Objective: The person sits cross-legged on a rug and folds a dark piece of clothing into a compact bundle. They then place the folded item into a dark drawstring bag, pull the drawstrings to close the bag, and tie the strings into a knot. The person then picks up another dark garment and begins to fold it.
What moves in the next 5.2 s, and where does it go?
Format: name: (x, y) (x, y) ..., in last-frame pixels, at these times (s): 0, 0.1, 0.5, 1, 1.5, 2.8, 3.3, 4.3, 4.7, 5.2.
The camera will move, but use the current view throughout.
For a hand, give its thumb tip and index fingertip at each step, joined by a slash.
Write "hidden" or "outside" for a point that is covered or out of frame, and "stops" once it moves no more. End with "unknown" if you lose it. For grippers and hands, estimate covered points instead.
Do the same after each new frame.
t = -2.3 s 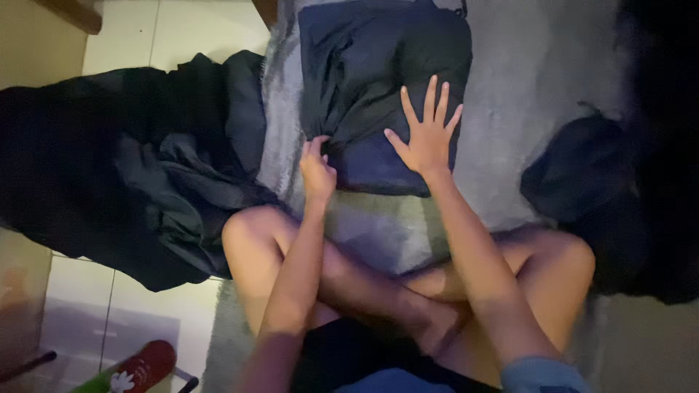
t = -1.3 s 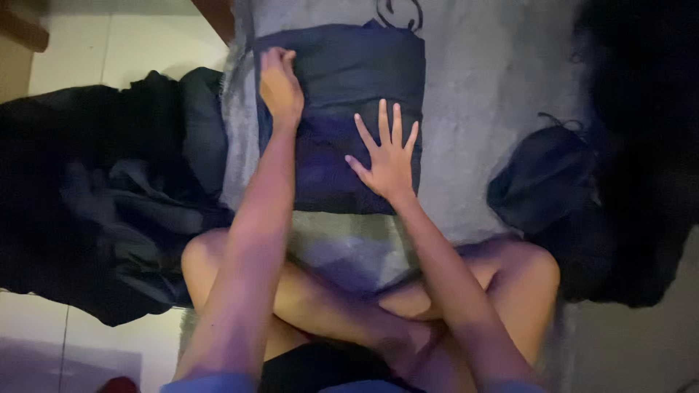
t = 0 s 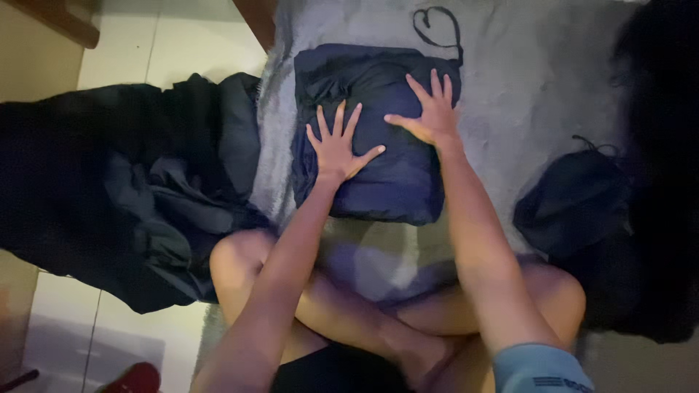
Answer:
dark navy folded garment: (375, 131) (377, 131) (375, 137) (462, 141) (395, 123) (403, 136) (405, 127) (413, 117) (410, 138) (410, 138)
left hand: (384, 149)/(360, 105) (385, 151)/(362, 105) (390, 214)/(345, 180) (376, 132)/(362, 126) (352, 188)/(310, 161) (366, 206)/(376, 193) (369, 184)/(375, 171) (367, 171)/(373, 160) (366, 208)/(373, 189) (372, 208)/(383, 173)
right hand: (386, 117)/(407, 75) (398, 105)/(415, 77) (419, 111)/(445, 116) (478, 188)/(460, 207) (373, 192)/(399, 178) (428, 225)/(427, 183) (440, 182)/(434, 169) (421, 180)/(427, 164) (420, 208)/(425, 190) (405, 194)/(418, 188)

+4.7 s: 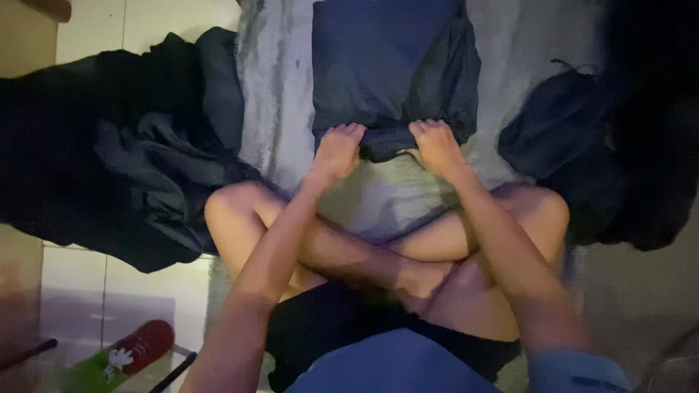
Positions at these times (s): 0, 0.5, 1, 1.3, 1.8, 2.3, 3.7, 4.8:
dark navy folded garment: (393, 76) (393, 73) (397, 87) (396, 88) (394, 77) (393, 104) (395, 98) (392, 98)
left hand: (357, 152)/(362, 133) (362, 151)/(369, 110) (371, 157)/(365, 128) (373, 158)/(365, 135) (368, 140)/(360, 131) (367, 169)/(364, 144) (358, 164)/(361, 123) (359, 166)/(360, 119)
right hand: (409, 149)/(413, 130) (393, 132)/(406, 127) (398, 157)/(406, 128) (385, 165)/(412, 129) (378, 143)/(410, 131) (378, 170)/(404, 152) (416, 124)/(425, 127) (402, 158)/(408, 131)

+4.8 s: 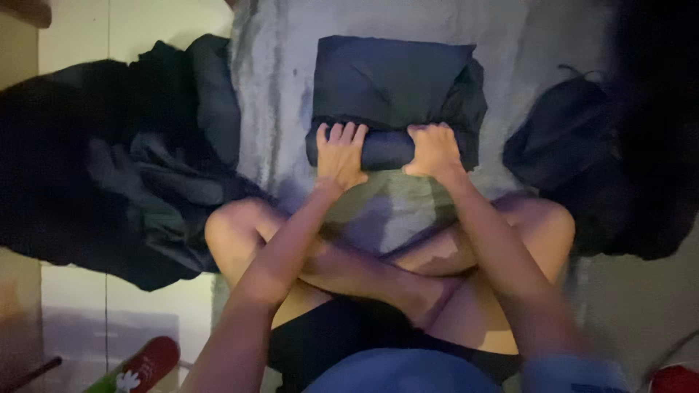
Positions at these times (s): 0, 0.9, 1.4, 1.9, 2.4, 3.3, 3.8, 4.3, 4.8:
dark navy folded garment: (395, 106) (393, 121) (401, 85) (405, 91) (415, 84) (411, 89) (414, 110) (416, 112) (413, 106)
dark navy drawstring bag: (557, 129) (557, 129) (557, 129) (545, 117) (276, 43) (292, 89) stops
left hand: (362, 177)/(363, 129) (367, 168)/(355, 145) (369, 150)/(367, 113) (385, 168)/(374, 126) (374, 167)/(366, 125) (386, 158)/(377, 112) (383, 170)/(378, 142) (388, 170)/(388, 131) (379, 179)/(380, 131)
right hand: (406, 167)/(411, 138) (412, 166)/(412, 151) (419, 148)/(424, 101) (532, 112)/(540, 97) (290, 103)/(276, 79) (399, 160)/(419, 115) (392, 182)/(416, 153) (410, 169)/(417, 137) (418, 173)/(419, 139)

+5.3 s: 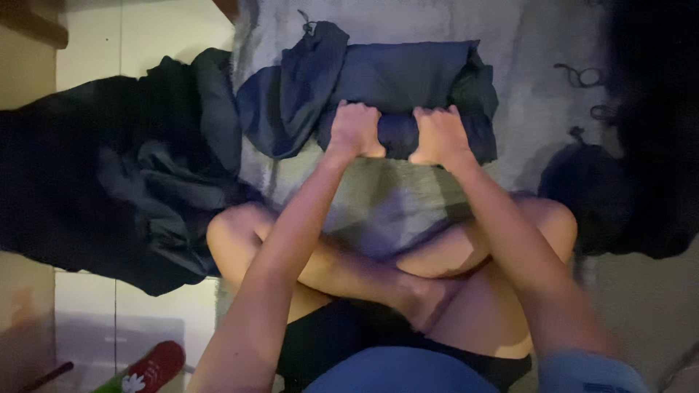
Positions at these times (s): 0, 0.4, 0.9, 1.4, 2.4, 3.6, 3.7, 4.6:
dark navy folded garment: (406, 104) (404, 97) (400, 112) (399, 114) (402, 99) (394, 155) (395, 159) (405, 149)
left hand: (382, 148)/(374, 129) (377, 132)/(369, 112) (372, 163)/(371, 123) (364, 159)/(364, 125) (373, 132)/(366, 99) (371, 202)/(369, 150) (371, 210)/(371, 152) (363, 190)/(362, 168)
right hand: (412, 158)/(418, 120) (412, 140)/(416, 120) (415, 163)/(412, 138) (416, 168)/(407, 113) (411, 137)/(414, 89) (400, 105)/(417, 105) (371, 118)/(385, 80) (353, 103)/(390, 106)

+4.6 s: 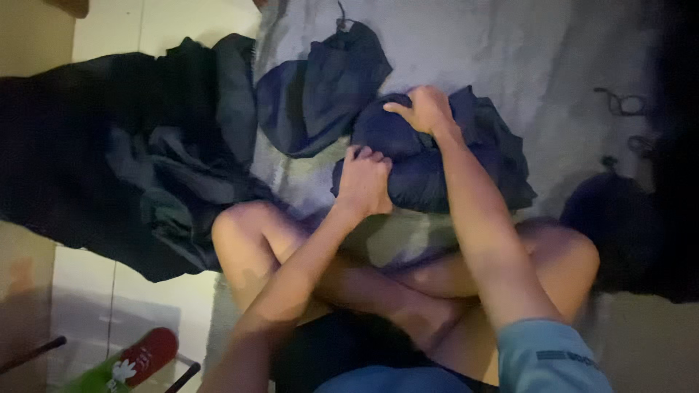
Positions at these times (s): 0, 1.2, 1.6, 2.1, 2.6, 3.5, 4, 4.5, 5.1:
dark navy folded garment: (431, 158) (432, 145) (432, 146) (432, 150) (431, 153) (426, 154) (427, 149) (425, 141) (429, 137)
left hand: (383, 197)/(385, 173) (400, 186)/(384, 148) (400, 187)/(382, 149) (401, 187)/(379, 162) (404, 179)/(381, 160) (392, 208)/(401, 145) (396, 193)/(393, 137) (400, 176)/(393, 118) (412, 164)/(395, 119)
right hand: (382, 103)/(421, 111) (452, 188)/(462, 164) (445, 207)/(444, 145) (433, 197)/(445, 160) (440, 197)/(451, 169) (436, 196)/(443, 159) (443, 174)/(444, 147) (446, 142)/(453, 94) (429, 177)/(424, 127)

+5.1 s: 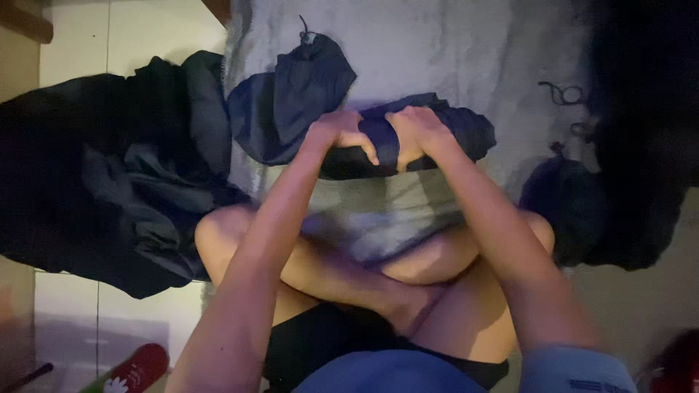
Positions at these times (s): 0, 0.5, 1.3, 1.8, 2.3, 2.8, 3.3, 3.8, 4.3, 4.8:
dark navy folded garment: (395, 136) (395, 132) (381, 163) (384, 162) (380, 174) (399, 136) (396, 149) (393, 148) (391, 140) (394, 139)
left hand: (381, 162)/(363, 122) (380, 140)/(367, 94) (370, 139)/(348, 169) (371, 140)/(356, 160) (355, 170)/(341, 165) (340, 155)/(273, 134) (348, 199)/(348, 149) (350, 191)/(349, 157) (355, 173)/(348, 152) (349, 193)/(352, 133)
right hand: (399, 173)/(391, 127) (388, 160)/(391, 124) (379, 187)/(390, 137) (375, 184)/(369, 131) (347, 206)/(374, 141) (385, 167)/(379, 117) (381, 201)/(376, 167) (412, 194)/(422, 169) (407, 166)/(412, 137) (415, 168)/(414, 150)

